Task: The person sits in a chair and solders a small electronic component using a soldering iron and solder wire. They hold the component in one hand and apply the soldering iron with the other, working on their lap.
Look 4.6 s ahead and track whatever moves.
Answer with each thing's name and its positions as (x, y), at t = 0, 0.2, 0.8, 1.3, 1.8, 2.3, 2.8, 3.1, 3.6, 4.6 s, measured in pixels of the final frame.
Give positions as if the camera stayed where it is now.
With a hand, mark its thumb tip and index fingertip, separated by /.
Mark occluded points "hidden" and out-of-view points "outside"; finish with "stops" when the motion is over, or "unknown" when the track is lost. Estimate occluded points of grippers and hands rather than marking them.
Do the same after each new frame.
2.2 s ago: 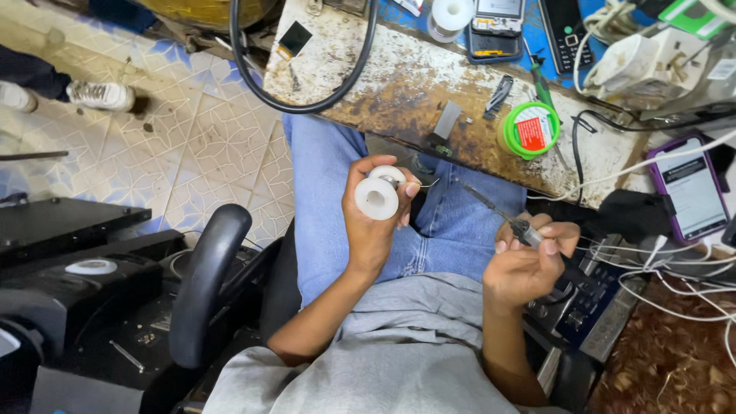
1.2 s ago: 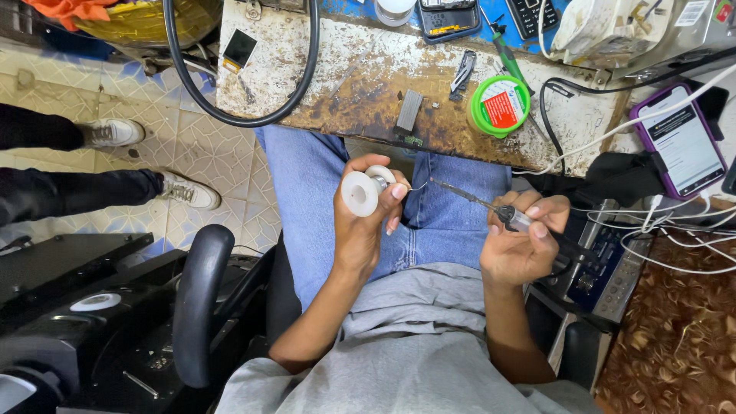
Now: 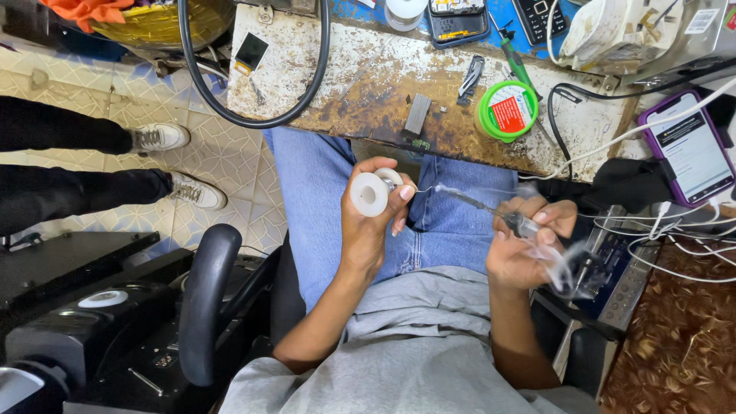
soldering iron: (521, 225) (520, 221) (524, 222) (644, 286) (675, 304) (661, 302) (664, 301) (667, 309) (666, 304) (663, 316)
solder wire spool with orange label: (374, 191) (374, 192) (372, 192) (336, 121) (356, 101) (378, 83) (378, 83) (378, 83) (378, 83) (356, 54)
flux jar with green lid: (507, 110) (507, 110) (507, 110) (507, 110) (507, 110) (507, 110) (352, 112) (501, 154) (500, 132) (507, 131)
left hand: (411, 188)/(392, 163) (412, 190)/(393, 165) (410, 188)/(391, 163) (373, 122)/(355, 88) (371, 89)/(383, 71) (520, 168)/(526, 90) (392, 129)/(305, 77) (506, 179)/(507, 129) (498, 155)/(506, 111) (358, 71)/(327, 34)
right hand: (547, 238)/(547, 225) (547, 230)/(540, 219) (556, 231)/(548, 220) (670, 302)/(667, 291) (701, 320)/(690, 310) (684, 318)/(683, 307) (691, 315)/(679, 304) (693, 324)/(682, 312) (692, 326)/(685, 310) (689, 338)/(678, 323)

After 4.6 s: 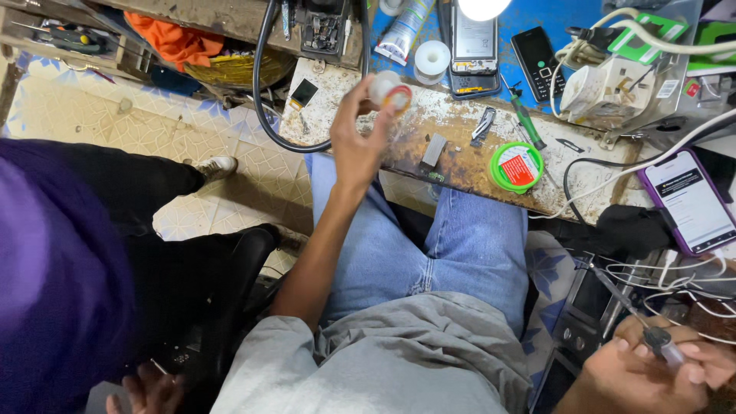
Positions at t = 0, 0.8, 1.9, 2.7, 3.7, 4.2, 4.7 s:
soldering iron: (662, 345) (659, 322) (652, 324) (668, 366) (624, 315) (629, 319) (706, 385)
solder wire spool with orange label: (391, 94) (336, 97) (322, 103) stops
silver glue tube with yellow cap: (405, 28) (405, 28) (399, 30) (392, 51) (401, 38) stops
left hand: (392, 105)/(370, 76) (346, 88)/(350, 68) (442, 84)/(442, 41) (395, 98)/(392, 69) (445, 294)/(413, 275) (446, 287)/(430, 274) (448, 289)/(442, 276)
right hand: (686, 366)/(679, 354) (689, 337)/(677, 326) (675, 337)/(669, 328) (690, 387)/(691, 376) (649, 328)/(648, 320) (651, 333)/(643, 324) (730, 405)/(720, 393)

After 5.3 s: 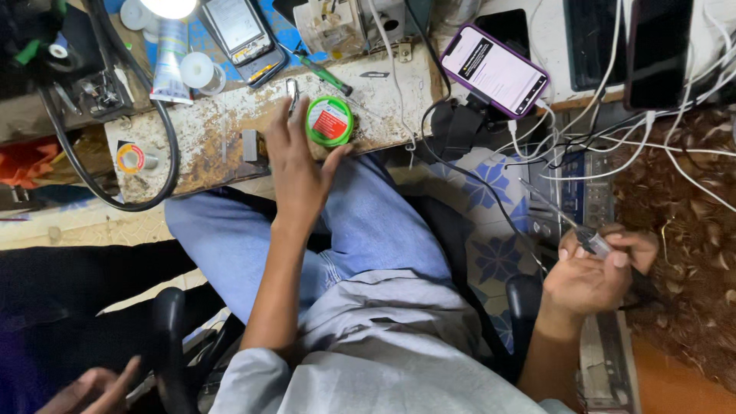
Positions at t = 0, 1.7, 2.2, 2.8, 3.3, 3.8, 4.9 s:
soldering iron: (593, 243) hidden hidden (637, 158) (618, 208) (610, 209) (670, 227)
left hand: (349, 143)/(306, 100) (335, 212)/(338, 215) stops

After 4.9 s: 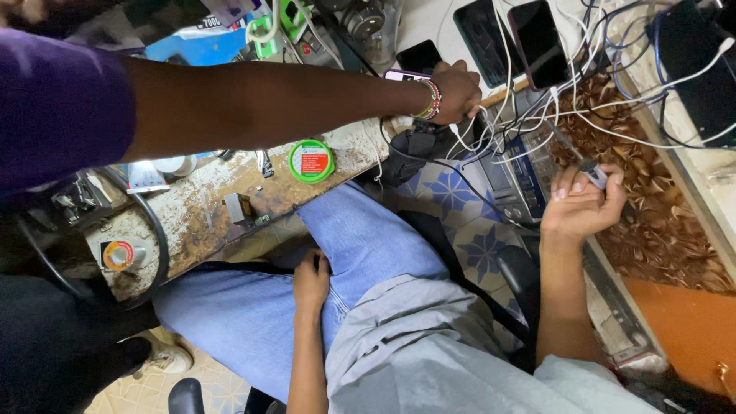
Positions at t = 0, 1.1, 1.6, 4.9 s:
soldering iron: (593, 173) (629, 189) (635, 188) hidden
left hand: (323, 257)/(325, 257) (320, 263)/(321, 261) (319, 262)/(320, 256) (250, 386)/(270, 379)
right hand: (613, 179)/(598, 174) (650, 197)/(632, 187) (653, 204)/(624, 205) (415, 195)/(412, 200)

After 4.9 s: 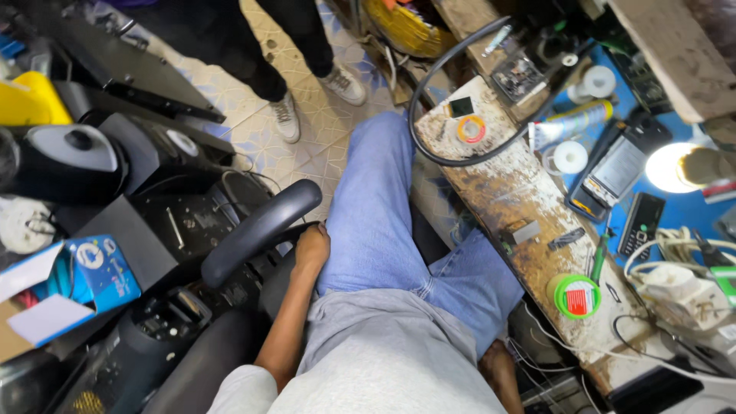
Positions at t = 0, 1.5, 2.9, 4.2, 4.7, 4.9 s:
solder wire spool with orange label: (471, 130) (471, 130) (471, 130) (494, 132) (507, 196) (505, 194)
small metal electronic component: hidden (483, 163) (493, 277) hidden hidden hidden
left hand: (320, 226)/(324, 238) (477, 171)/(483, 160) (482, 274)/(490, 271) (494, 149)/(499, 150) (500, 211)/(503, 212) (500, 206)/(504, 207)
right hand: (497, 337)/(488, 331) (492, 349)/(479, 345) (495, 285)/(505, 270) unknown

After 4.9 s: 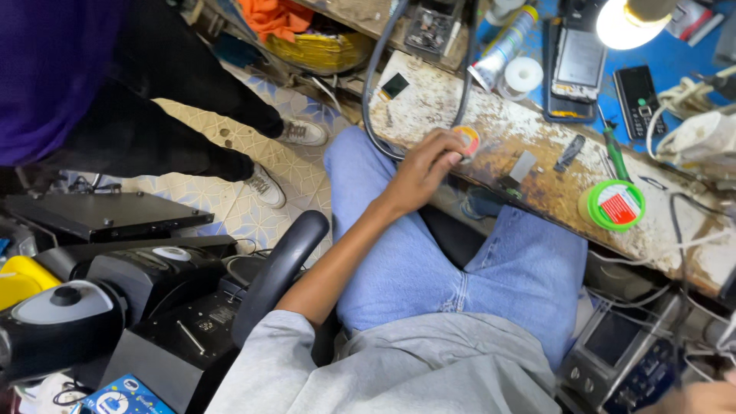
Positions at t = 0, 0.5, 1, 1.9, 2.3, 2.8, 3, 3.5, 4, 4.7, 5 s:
soldering iron: hidden (718, 349) (627, 304) (586, 258) (559, 256) (524, 250) (522, 251) (523, 249) (531, 248) (536, 241) (534, 239)
solder wire spool with orange label: (463, 143) (458, 158) (469, 151) stops
small metal electronic component: hidden (464, 170) (453, 164) (463, 182) (463, 180) (449, 174) (451, 177) (452, 178) (454, 179) (463, 179) (463, 180)
left hand: (457, 154)/(464, 154) (456, 168)/(461, 170) (445, 164)/(452, 162) (455, 176)/(437, 197) (453, 174)/(439, 195) (441, 167)/(432, 190) (442, 170)/(435, 193) (444, 170)/(436, 193) (447, 171)/(435, 193) (452, 174)/(443, 197) (453, 175)/(443, 198)

